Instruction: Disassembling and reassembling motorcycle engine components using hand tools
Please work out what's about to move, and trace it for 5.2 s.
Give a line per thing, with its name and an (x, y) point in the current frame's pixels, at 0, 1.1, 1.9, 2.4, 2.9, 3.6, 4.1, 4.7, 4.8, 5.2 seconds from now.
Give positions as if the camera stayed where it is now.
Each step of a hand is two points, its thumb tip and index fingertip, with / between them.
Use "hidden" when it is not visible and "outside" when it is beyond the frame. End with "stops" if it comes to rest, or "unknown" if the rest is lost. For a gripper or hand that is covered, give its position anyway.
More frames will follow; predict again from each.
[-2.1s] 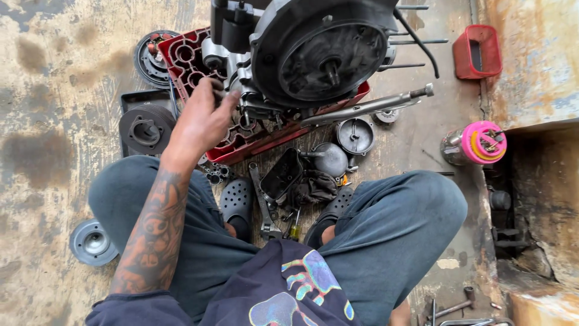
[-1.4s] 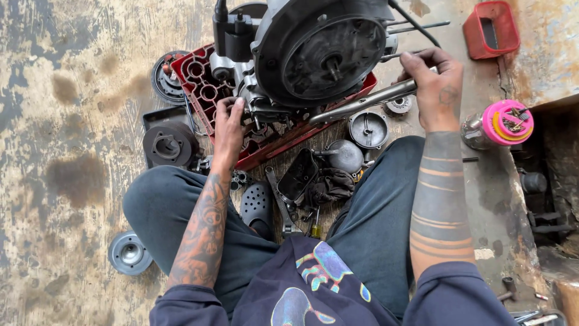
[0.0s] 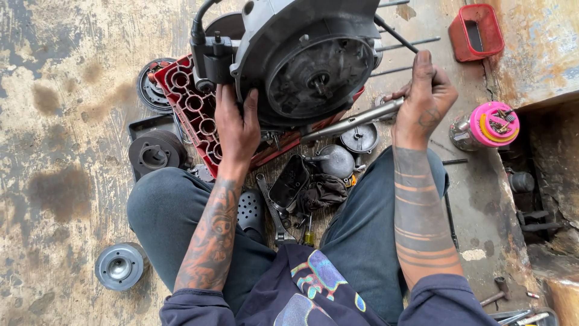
grey crankcase half with round flywheel housing: (306, 62) (373, 176) (353, 135) (349, 94) (331, 110) (330, 121) (334, 125) (340, 125) (337, 126) (335, 127)
silver locking pliers: (355, 120) (448, 253) (399, 220) (392, 173) (388, 171) (389, 183) (396, 195) (397, 208) stops
left hand: (253, 91)/(245, 84) (286, 214)/(276, 200) (291, 135)/(281, 151) (269, 150)/(261, 143) (293, 166)/(320, 147) (307, 171)/(320, 158) (322, 173)/(329, 158) (336, 143)/(333, 133) (335, 144)/(331, 136) (338, 146)/(336, 142)
right hand: (425, 59)/(410, 81) (549, 240)/(552, 224) (487, 177)/(476, 174) (459, 128)/(449, 128) (443, 135)/(445, 127) (451, 143)/(453, 135) (464, 150)/(470, 140) (469, 160)/(473, 146) stops

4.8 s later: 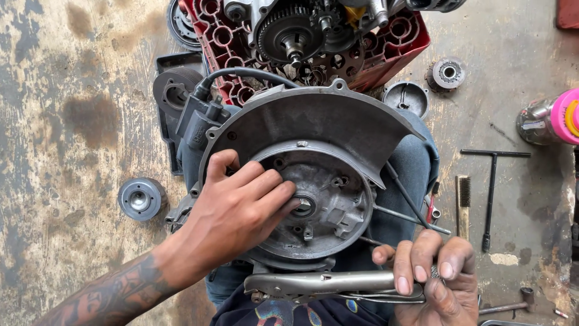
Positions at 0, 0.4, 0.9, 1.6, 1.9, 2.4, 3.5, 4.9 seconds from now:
grey crankcase half with round flywheel housing: (299, 177) (299, 174) (297, 170) (298, 176) (302, 177) (299, 173) (326, 150) (318, 137)
silver locking pliers: (335, 285) (333, 283) (342, 280) (349, 279) (351, 282) (347, 278) hidden hidden
piston with connecting rod: (439, 4) (439, 4) (439, 4) (439, 4) (439, 4) (439, 4) (439, 4) outside
left hand: (291, 197)/(288, 188) (293, 201)/(292, 196) (306, 233)/(310, 211) (295, 255)/(300, 207) (293, 251)/(299, 209) (297, 241)/(295, 207) (302, 178)/(313, 151) outside
right hand: (435, 283)/(448, 271) (437, 282)/(452, 270) (437, 279)/(461, 273) (444, 275)/(468, 257) (444, 276)/(472, 261) (439, 274)/(464, 258) outside outside

